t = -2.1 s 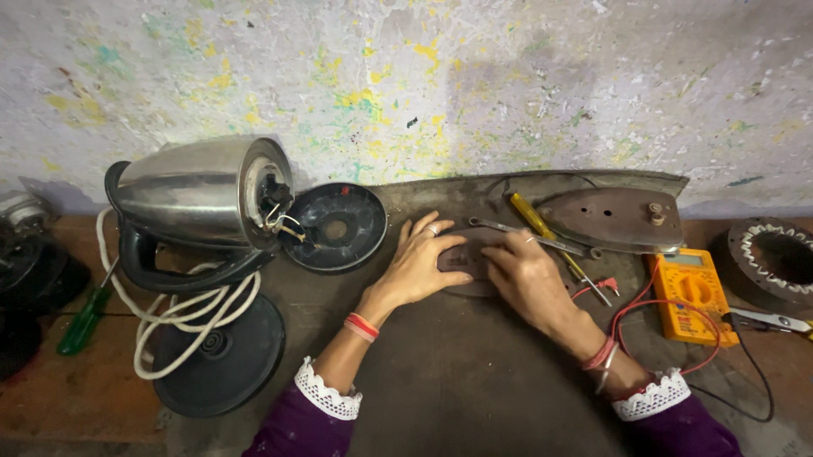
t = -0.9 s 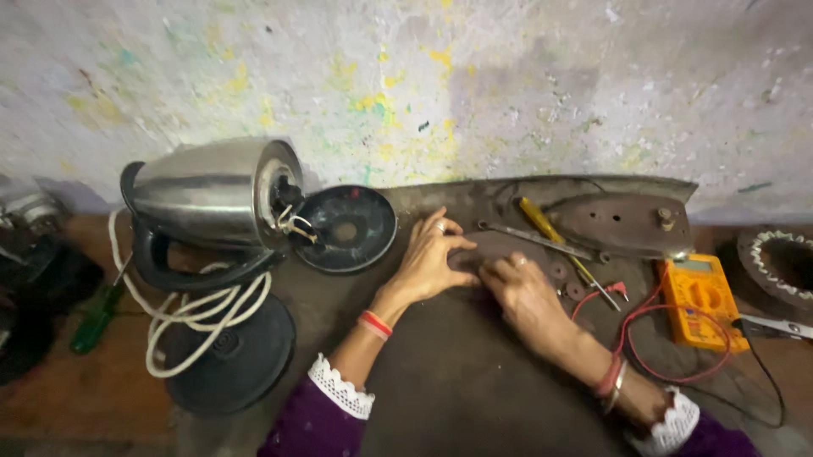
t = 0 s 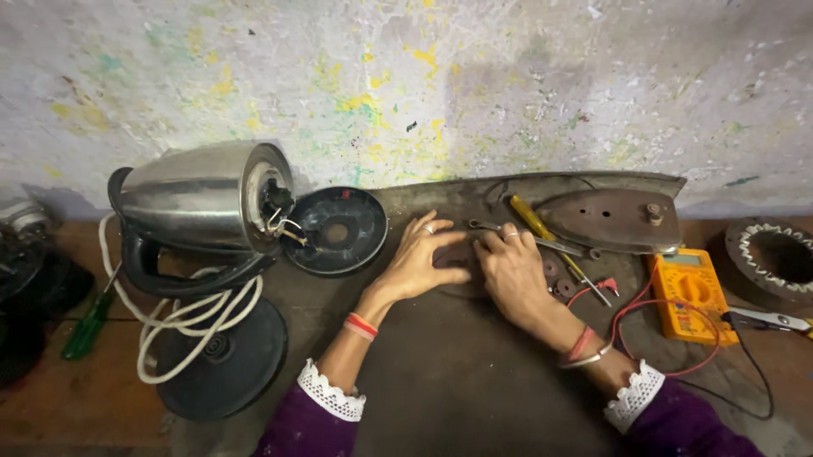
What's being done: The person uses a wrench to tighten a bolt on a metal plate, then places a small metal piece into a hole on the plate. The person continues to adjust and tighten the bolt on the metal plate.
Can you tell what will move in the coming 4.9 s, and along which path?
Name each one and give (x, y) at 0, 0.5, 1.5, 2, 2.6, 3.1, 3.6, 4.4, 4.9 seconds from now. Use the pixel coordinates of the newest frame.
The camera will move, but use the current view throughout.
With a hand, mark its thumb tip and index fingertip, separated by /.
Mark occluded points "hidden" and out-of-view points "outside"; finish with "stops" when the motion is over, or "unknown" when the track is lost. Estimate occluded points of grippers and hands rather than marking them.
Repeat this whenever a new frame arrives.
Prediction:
small dark piece of sandpaper: hidden hidden (490, 267) (475, 273) (472, 275) (471, 277) (456, 251) (464, 252) (480, 228)
left hand: (462, 279)/(462, 237) (443, 256)/(446, 215) (446, 258)/(448, 220) (444, 257)/(444, 218) (445, 254)/(443, 219) (449, 259)/(444, 218) (449, 267)/(442, 212) stops
right hand: (489, 265)/(479, 241) (480, 311)/(461, 278) (538, 295)/(499, 268) (519, 302)/(476, 273) (495, 297)/(476, 278) (488, 300)/(475, 279) (460, 283)/(457, 246) (474, 278)/(468, 249) (497, 235)/(488, 215)

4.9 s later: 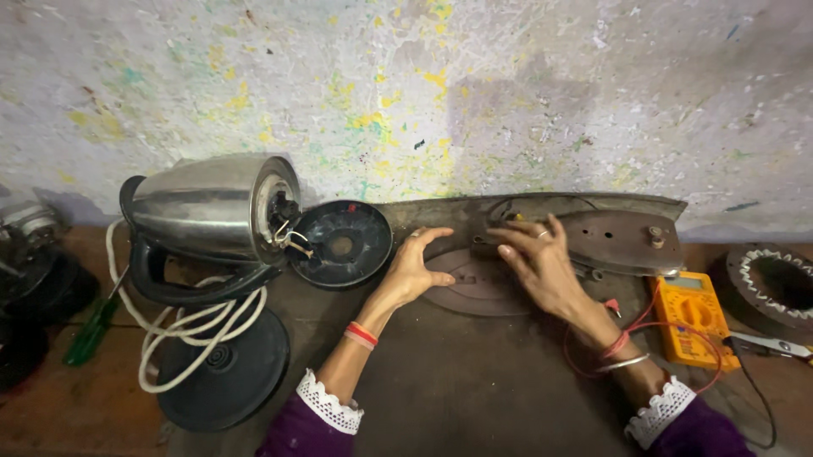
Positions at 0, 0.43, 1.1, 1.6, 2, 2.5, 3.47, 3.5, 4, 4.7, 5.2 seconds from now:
small dark piece of sandpaper: (485, 245) (489, 255) (503, 261) (483, 277) (493, 267) (487, 273) (489, 266) (486, 265) (473, 273) (492, 268) (475, 275)
left hand: (452, 284)/(450, 233) (452, 284)/(451, 233) (452, 284)/(452, 234) (452, 283)/(452, 234) (451, 283)/(449, 236) (452, 284)/(451, 237) (436, 254)/(430, 225) (435, 255)/(425, 217) (441, 253)/(430, 217) stops
right hand: (502, 252)/(493, 233) (498, 263)/(494, 253) (532, 266)/(501, 259) (522, 298)/(486, 276) (525, 283)/(492, 263) (521, 289)/(489, 273) (522, 283)/(487, 263) (523, 283)/(487, 261) (516, 290)/(480, 275) (526, 281)/(491, 264) (513, 295)/(480, 277)

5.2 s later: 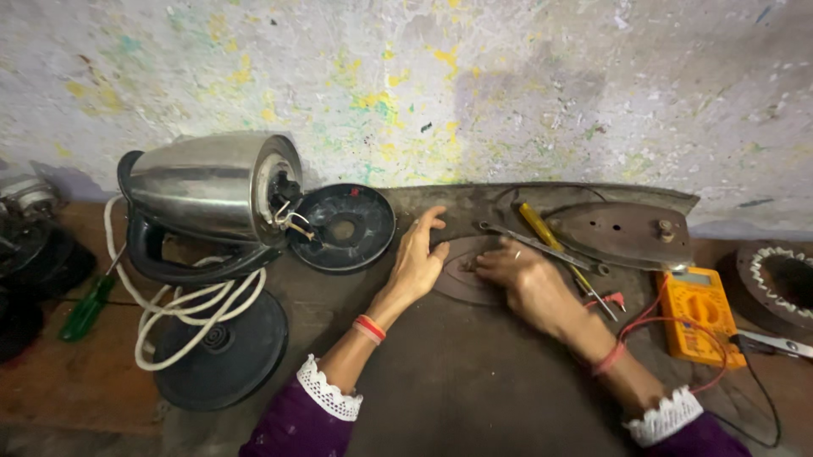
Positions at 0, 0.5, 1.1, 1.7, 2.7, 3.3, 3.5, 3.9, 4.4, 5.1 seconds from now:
small dark piece of sandpaper: (479, 265) (473, 262) (496, 268) (496, 262) (491, 262) (484, 283) (496, 263) (477, 258) (476, 261) (490, 256)
left hand: (446, 244)/(440, 206) (444, 246)/(439, 206) (447, 250)/(442, 210) (448, 249)/(440, 209) (476, 307)/(465, 217) (451, 262)/(453, 212) (455, 263)/(452, 213) (460, 275)/(454, 213) (460, 275)/(454, 215) (468, 280)/(463, 229)
right hand: (517, 286)/(484, 267) (514, 288)/(476, 259) (529, 276)/(496, 264) (488, 300)/(493, 253) (480, 303)/(488, 256) (478, 325)/(481, 286) (487, 297)/(492, 258) (466, 301)/(470, 250) (472, 302)/(473, 256) (481, 293)/(489, 253)

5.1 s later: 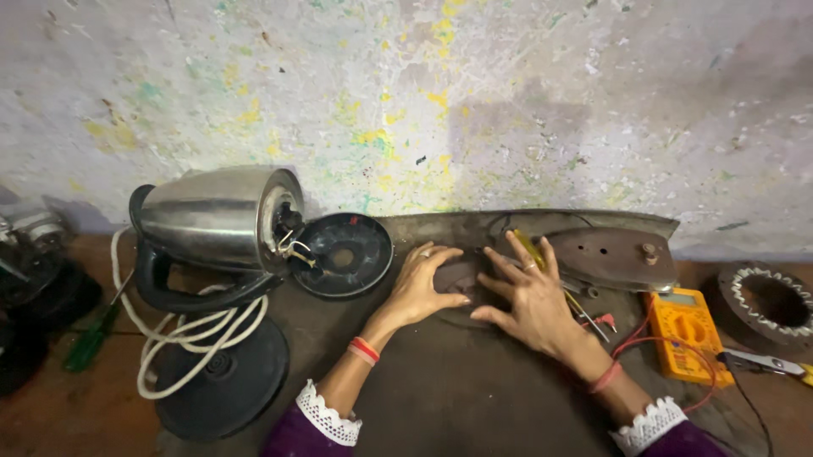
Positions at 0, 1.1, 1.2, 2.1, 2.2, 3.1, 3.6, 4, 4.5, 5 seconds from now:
small slotted rusty metal plate: (465, 284) (465, 284) (465, 284) (465, 284) (465, 284) (465, 284) (465, 284) (465, 284) (465, 284) (494, 289)
small dark piece of sandpaper: (484, 279) (493, 283) (491, 283) (484, 296) hidden hidden hidden hidden hidden hidden
left hand: (464, 302)/(458, 253) (477, 326)/(475, 268) (479, 325)/(475, 267) (479, 323)/(471, 243) (489, 301)/(476, 241) (494, 313)/(481, 236) (494, 313)/(483, 240) (494, 309)/(484, 239) (496, 311)/(488, 241) (499, 310)/(483, 249)
right hand: (476, 315)/(483, 276) (505, 307)/(495, 283) (493, 316)/(494, 288) (492, 308)/(488, 294) (514, 284)/(513, 274) (528, 293)/(501, 272) (534, 297)/(506, 273) (534, 291)/(509, 268) (535, 294)/(507, 275) (526, 284)/(521, 265)

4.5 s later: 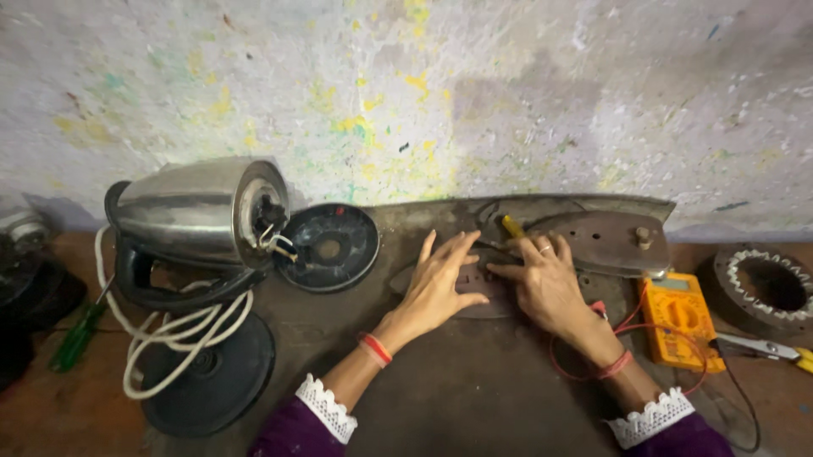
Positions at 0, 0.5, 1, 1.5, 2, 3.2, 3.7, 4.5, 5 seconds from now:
small slotted rusty metal plate: (469, 277) (477, 280) (446, 236) (349, 224) (362, 231) (368, 241) stops
left hand: (483, 301)/(473, 230) (487, 300)/(469, 237) (460, 256)/(420, 207) (374, 238)/(339, 203) (386, 243)/(354, 201) (447, 278)/(442, 249) (455, 320)/(447, 236) stops
right hand: (524, 282)/(495, 264) (515, 272)/(509, 253) (517, 266)/(512, 248) (519, 267)/(507, 255) (516, 271)/(502, 259) (486, 288)/(479, 268) (488, 326)/(477, 272) (449, 361)/(462, 280) (448, 349)/(452, 307)

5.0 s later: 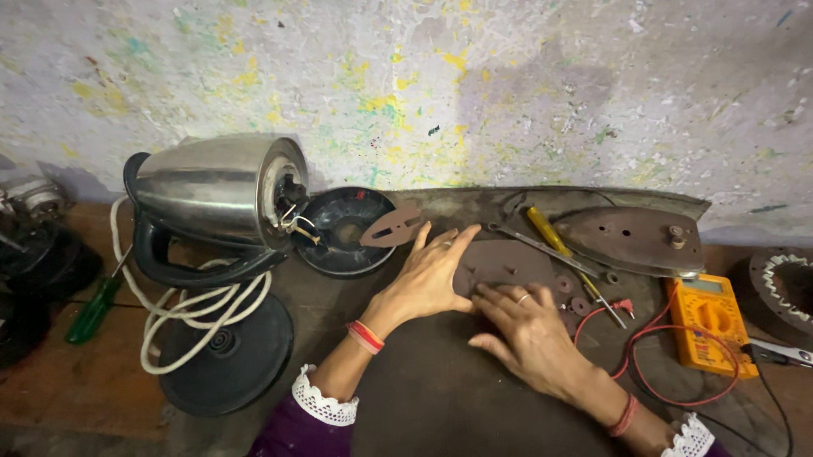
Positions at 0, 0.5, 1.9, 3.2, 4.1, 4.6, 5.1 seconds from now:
small dark piece of sandpaper: hidden (502, 298) (505, 273) (497, 284) (489, 281) hidden hidden
left hand: (475, 312)/(474, 223) (479, 315)/(475, 232) (497, 262)/(491, 256) (468, 244)/(467, 224) (470, 248)/(467, 228) (466, 245)/(459, 220) (471, 247)/(460, 218)
right hand: (474, 341)/(478, 299) (511, 307)/(504, 289) (512, 295)/(509, 269) (495, 296)/(497, 278) (496, 295)/(488, 278) (493, 271)/(482, 260) (498, 260)/(480, 243)

